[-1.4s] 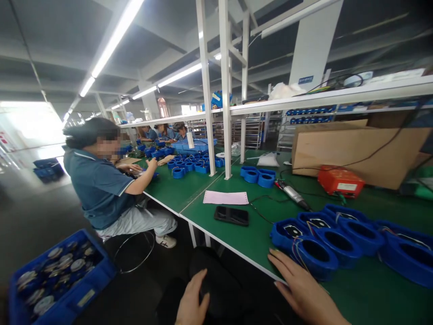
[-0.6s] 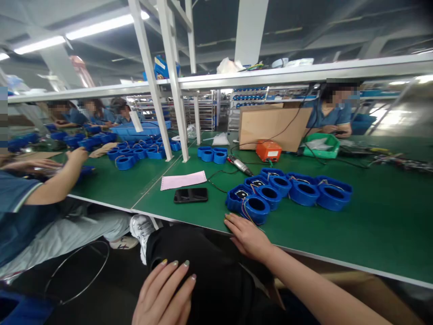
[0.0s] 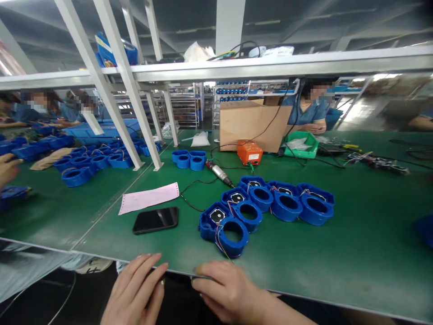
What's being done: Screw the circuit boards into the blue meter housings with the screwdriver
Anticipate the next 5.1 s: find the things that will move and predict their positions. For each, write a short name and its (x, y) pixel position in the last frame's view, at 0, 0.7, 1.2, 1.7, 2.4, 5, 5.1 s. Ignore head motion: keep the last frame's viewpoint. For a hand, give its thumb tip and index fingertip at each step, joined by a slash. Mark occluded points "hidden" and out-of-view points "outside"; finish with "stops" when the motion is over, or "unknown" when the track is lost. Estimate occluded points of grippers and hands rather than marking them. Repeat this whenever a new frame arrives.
blue meter housing with circuit board: (224, 229) (224, 230) (223, 229) (218, 232) (203, 233) hidden hidden
black smartphone: (156, 220) (156, 220) (156, 220) (158, 221) (163, 182) stops
left hand: (158, 280)/(167, 266) (216, 237)/(211, 215) (214, 237)/(215, 218) (163, 227)/(159, 208) (186, 202)/(189, 198) unknown
right hand: (209, 283)/(197, 275) (228, 214)/(223, 217) (230, 218)/(218, 212) (222, 224)/(213, 220) (215, 171)/(219, 168) unknown

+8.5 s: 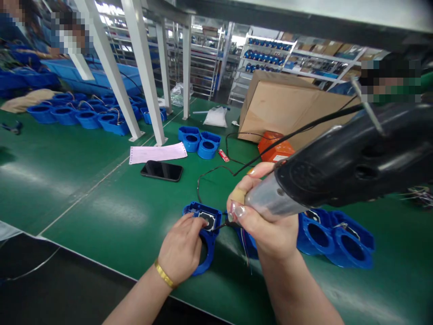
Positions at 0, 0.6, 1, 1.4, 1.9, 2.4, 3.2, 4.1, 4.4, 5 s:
blue meter housing with circuit board: (202, 233) (201, 233) (197, 228) (195, 229) (199, 231) (196, 231) (194, 233) (197, 233) (196, 230) (191, 243)
black and silver electric screwdriver: (318, 173) (301, 160) (261, 156) (248, 142) (253, 146) (260, 156) (265, 177) (304, 171) (299, 159) (308, 180)
left hand: (194, 235)/(208, 229) (222, 268)/(215, 231) (222, 261)/(217, 235) (219, 260)/(217, 238) (222, 265)/(218, 236) (216, 262)/(215, 239) (214, 261)/(217, 240) (217, 260)/(217, 239) (217, 259)/(218, 237) (218, 277)/(214, 247)
right hand: (233, 208)/(251, 178) (242, 177)/(266, 136) (212, 182)/(228, 153) (208, 173)/(220, 148) (209, 177)/(221, 151) (219, 191)/(226, 137) (207, 211)/(218, 182) (243, 192)/(259, 156) (242, 185)/(260, 162) (275, 193)/(284, 150)

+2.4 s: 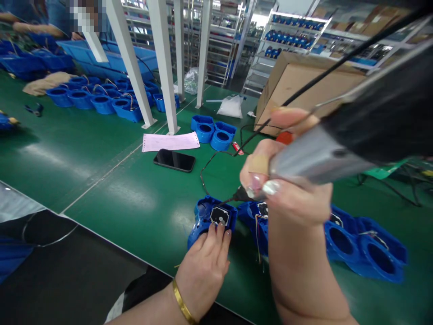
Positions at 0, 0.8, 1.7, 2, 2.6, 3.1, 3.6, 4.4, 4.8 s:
blue meter housing with circuit board: (212, 224) (209, 225) (212, 225) (213, 223) (207, 235) (92, 144) stops
blue meter housing with circuit board: (256, 226) (256, 226) (256, 226) (256, 226) (256, 226) (256, 226) (258, 226) (234, 245) (235, 244)
black and silver electric screwdriver: (338, 143) (328, 173) (384, 169) (368, 153) (381, 180) outside hidden hidden outside
left hand: (230, 255)/(228, 232) (226, 254)/(230, 233) (229, 253)/(230, 232) (230, 253)/(231, 231) (230, 269)/(228, 240) (150, 182)/(147, 161) (265, 264)/(262, 246) (249, 293)/(241, 237) (248, 292)/(241, 238)
right hand: (258, 186)/(282, 117) (235, 207)/(256, 175) (279, 188)/(309, 147) (276, 180)/(304, 155) (328, 193)/(342, 141) outside unknown

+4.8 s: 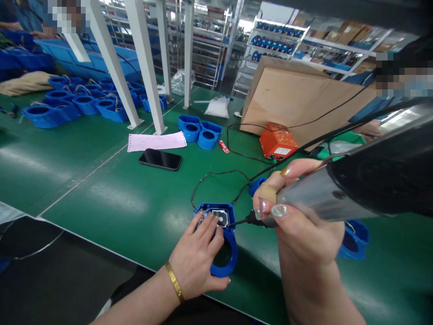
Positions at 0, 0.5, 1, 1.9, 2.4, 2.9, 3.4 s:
left hand: (229, 281)/(223, 231) (230, 283)/(226, 234) (227, 285)/(224, 231) (234, 284)/(217, 259) (230, 285)/(215, 266) (233, 290)/(218, 268) (235, 289)/(217, 269)
right hand: (271, 206)/(291, 180) (300, 228)/(302, 161) (246, 185)/(264, 145) (280, 187)/(307, 141) (248, 201)/(263, 153) (236, 208)/(251, 181) (309, 197)/(351, 151)

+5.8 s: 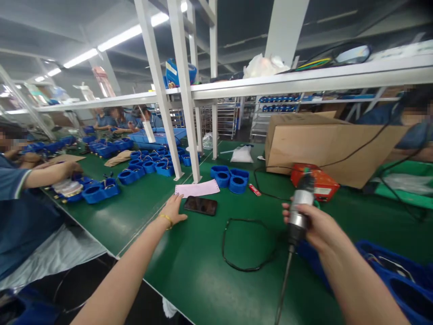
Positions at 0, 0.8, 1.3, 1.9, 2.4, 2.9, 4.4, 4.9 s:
black and silver electric screwdriver: (300, 209) (267, 212) stops
black smartphone: (200, 206) (211, 222) (229, 222) (240, 221) (241, 223) (239, 221) (237, 230) (238, 229)
left hand: (187, 212)/(184, 196) (193, 233)/(210, 211) (209, 213)/(223, 210) (226, 208)/(246, 212) (227, 209)/(247, 212) (224, 207)/(245, 209) (225, 208)/(239, 212) (221, 208)/(240, 216)
right hand: (290, 206)/(292, 202) (229, 222)/(226, 215) unknown

